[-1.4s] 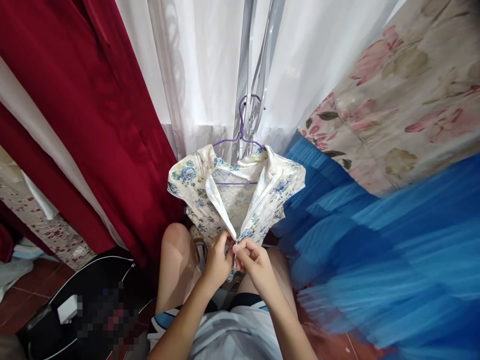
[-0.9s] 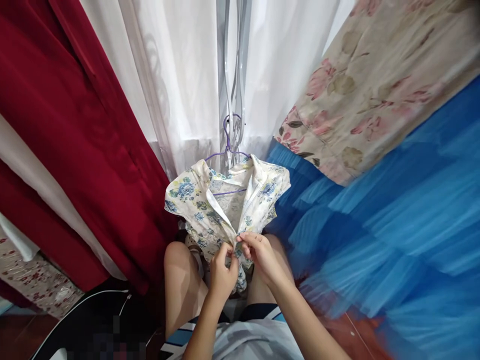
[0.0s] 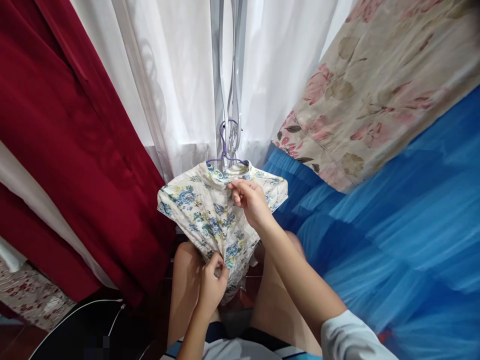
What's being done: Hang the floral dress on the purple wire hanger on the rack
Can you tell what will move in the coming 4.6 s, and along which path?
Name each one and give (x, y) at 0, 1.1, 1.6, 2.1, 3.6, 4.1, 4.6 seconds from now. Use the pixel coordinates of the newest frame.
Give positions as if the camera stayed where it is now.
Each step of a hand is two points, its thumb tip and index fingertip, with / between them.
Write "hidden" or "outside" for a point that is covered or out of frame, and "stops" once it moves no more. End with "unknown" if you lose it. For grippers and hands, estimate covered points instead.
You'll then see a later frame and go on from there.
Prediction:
white dress with blue flowers: (223, 220) (235, 217) (225, 211) (234, 227) (230, 224) (229, 212) (235, 225)
left hand: (224, 268)/(224, 271) (232, 187)/(234, 187) (151, 178)/(154, 178) (212, 207)/(215, 210) (179, 212)/(179, 218) (176, 163)/(178, 161) (194, 165)/(195, 166)
right hand: (234, 180)/(229, 188) (238, 188)/(239, 198) (235, 215)/(241, 225) (241, 235)/(241, 241) (248, 175)/(248, 176) unknown

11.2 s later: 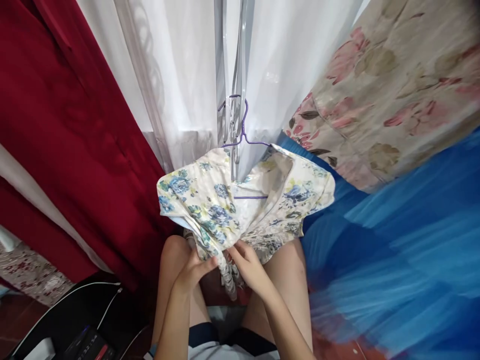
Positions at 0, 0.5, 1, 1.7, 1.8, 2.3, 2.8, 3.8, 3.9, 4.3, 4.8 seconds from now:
white dress with blue flowers: (239, 220) (227, 215) (240, 221) (238, 224) (239, 223) (237, 204) (259, 225) (245, 261) (241, 257) (226, 222) (235, 223)
left hand: (214, 255)/(215, 234) (194, 239)/(178, 231) (232, 260)/(236, 265) (217, 208)/(214, 184) (230, 180)/(235, 164) (158, 149)/(163, 154) (221, 204)/(223, 205) (217, 257)/(206, 260) (205, 252)/(194, 255) (174, 187)/(176, 184) (206, 165)/(211, 164)
right hand: (227, 243)/(226, 253) (234, 248)/(235, 263) (241, 242)/(241, 257) (246, 180)/(240, 189) (250, 179)/(245, 190) (246, 200)/(242, 207) (292, 220)/(292, 230) (268, 245)/(259, 237) (271, 225)/(267, 222) (258, 184)/(269, 193) (283, 188)/(288, 170)

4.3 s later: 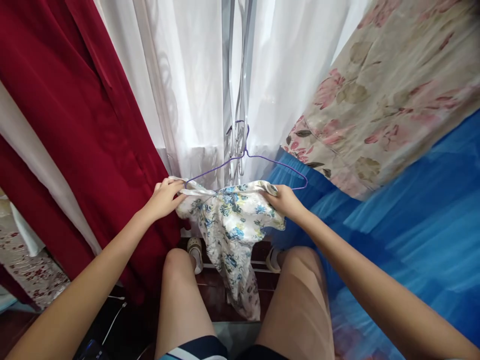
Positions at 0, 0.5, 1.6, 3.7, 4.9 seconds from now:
white dress with blue flowers: (234, 228) (242, 228) (246, 229) (229, 243) (232, 236)
purple wire hanger: (245, 158) (247, 158) (244, 158) (232, 159) (232, 159)
left hand: (188, 197)/(189, 194) (217, 177)/(220, 176) (196, 178)/(193, 185) unknown
right hand: (261, 194)/(272, 201) (283, 196)/(287, 181) (313, 179)/(297, 186) (252, 263)/(249, 259) (242, 270)/(247, 286)

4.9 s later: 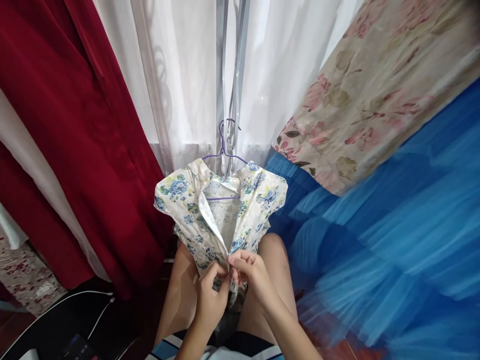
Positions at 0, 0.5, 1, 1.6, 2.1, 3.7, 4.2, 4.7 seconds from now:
white dress with blue flowers: (221, 228) (218, 222) (224, 221) (222, 204) (238, 243) (226, 226) (226, 219) (231, 219)
left hand: (229, 276)/(230, 284) (223, 275)/(221, 284) (216, 194)/(215, 179) (157, 183)/(159, 186) (221, 229)/(222, 237) (176, 201)/(174, 203) (177, 156)/(180, 147) (193, 162)/(199, 160)
right hand: (229, 258)/(234, 273) (228, 170)/(228, 176) (228, 180)/(232, 189) (233, 212)/(237, 220) (241, 242)/(242, 247) (246, 168)/(247, 170) (246, 167)/(244, 172) (290, 175)/(271, 181)

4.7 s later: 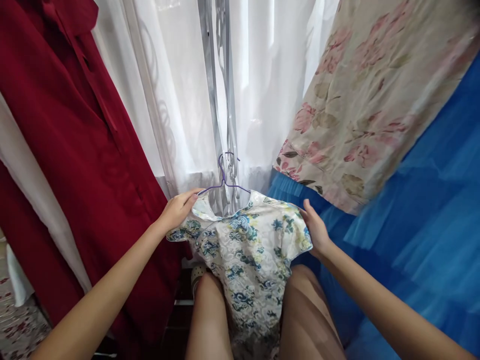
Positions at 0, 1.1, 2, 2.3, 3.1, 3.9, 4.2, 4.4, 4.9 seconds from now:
white dress with blue flowers: (241, 255) (140, 320) (236, 252) (237, 266) (243, 266) (250, 259) (246, 257) (247, 259) (246, 266)
purple wire hanger: (223, 186) (166, 207) (266, 172) (234, 185) (238, 185) stops
right hand: (295, 201)/(277, 207) (247, 270)/(242, 218) (280, 222)/(285, 183) (268, 224)/(255, 182) (253, 293)/(257, 310) (259, 319)/(266, 343) (266, 307)/(270, 324) (258, 286)/(270, 302) (247, 269)/(255, 275)

